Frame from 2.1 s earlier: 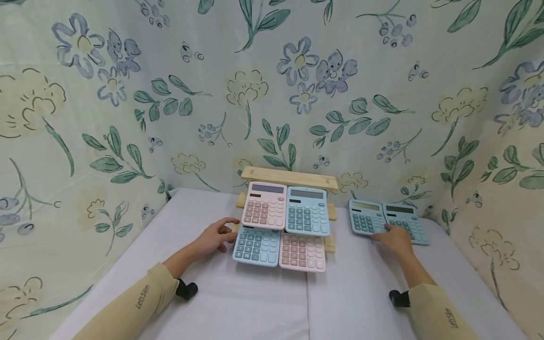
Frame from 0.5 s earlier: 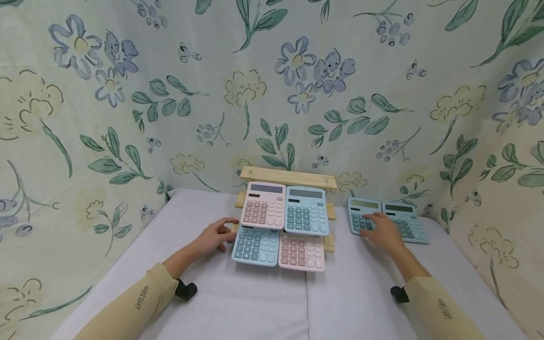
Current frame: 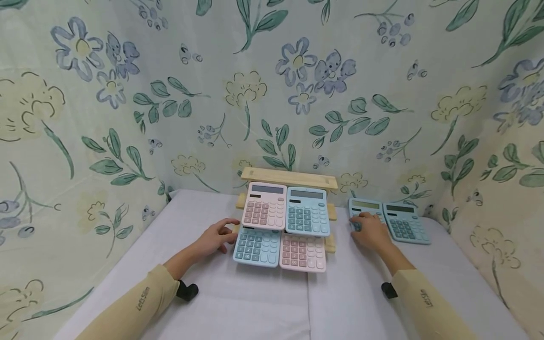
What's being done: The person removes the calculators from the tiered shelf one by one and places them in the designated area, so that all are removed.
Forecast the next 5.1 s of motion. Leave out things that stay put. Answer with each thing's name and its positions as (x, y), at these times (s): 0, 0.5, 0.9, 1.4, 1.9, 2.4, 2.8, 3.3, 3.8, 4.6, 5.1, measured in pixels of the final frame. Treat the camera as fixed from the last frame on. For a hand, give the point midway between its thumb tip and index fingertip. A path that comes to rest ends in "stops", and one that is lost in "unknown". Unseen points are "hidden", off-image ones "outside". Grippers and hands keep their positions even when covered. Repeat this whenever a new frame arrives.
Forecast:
right hand: (357, 228) (360, 228) (357, 227) (358, 226) (361, 216) (358, 213) (348, 217) (336, 225) (333, 224) (326, 222) (325, 223)

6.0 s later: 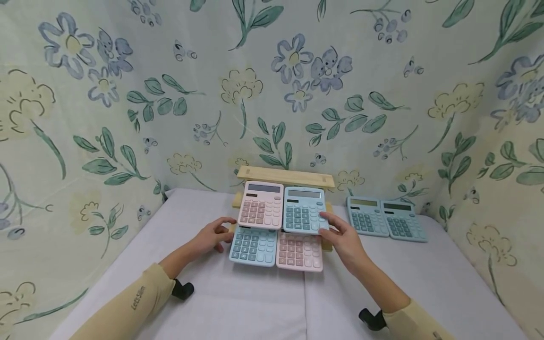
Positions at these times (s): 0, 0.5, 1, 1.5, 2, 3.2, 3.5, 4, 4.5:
light blue calculator: (305, 211) (308, 210) (309, 211) (313, 211) (328, 209) (378, 210) (389, 212) (408, 219) (421, 231)
right hand: (324, 221) (327, 222) (330, 221) (337, 220) (352, 219) (405, 221) (417, 225) (438, 233) (453, 244)

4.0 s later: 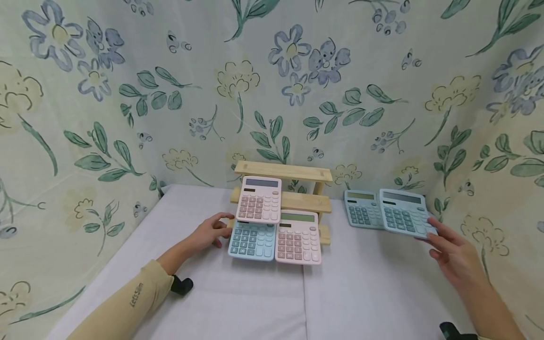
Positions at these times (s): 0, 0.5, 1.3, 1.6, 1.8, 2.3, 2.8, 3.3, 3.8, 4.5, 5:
light blue calculator: (405, 212) (418, 224) (422, 241) (422, 243) (422, 244) (420, 243) (418, 241) stops
right hand: (435, 226) (449, 237) (455, 253) unknown

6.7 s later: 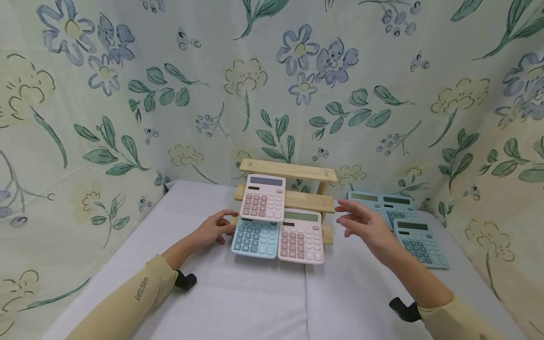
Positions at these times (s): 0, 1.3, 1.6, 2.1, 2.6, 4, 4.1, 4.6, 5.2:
pink calculator: (264, 197) (264, 197) (264, 197) (263, 198) (264, 199) (270, 196) (271, 196) (281, 194) (296, 194)
right hand: (343, 212) (299, 209) (294, 208) (285, 207) (279, 210) (288, 206) (289, 205) (299, 206) (317, 206)

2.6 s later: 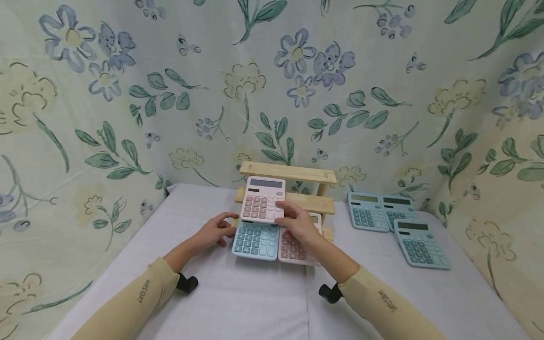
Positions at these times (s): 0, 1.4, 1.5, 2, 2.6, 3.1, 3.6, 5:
pink calculator: (264, 200) (269, 197) (271, 197) (280, 196) (296, 195) (312, 196) (330, 202) (375, 229)
right hand: (279, 211) (287, 207) (289, 206) (299, 207) (316, 206) (334, 209) (351, 215) (399, 240)

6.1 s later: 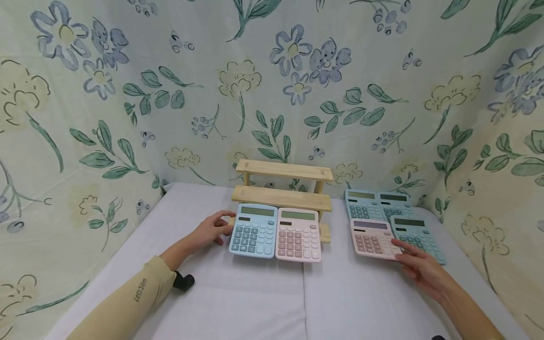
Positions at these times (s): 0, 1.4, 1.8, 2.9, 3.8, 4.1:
right hand: (396, 247) (398, 247) (397, 248) (383, 238) (351, 236) (342, 236)

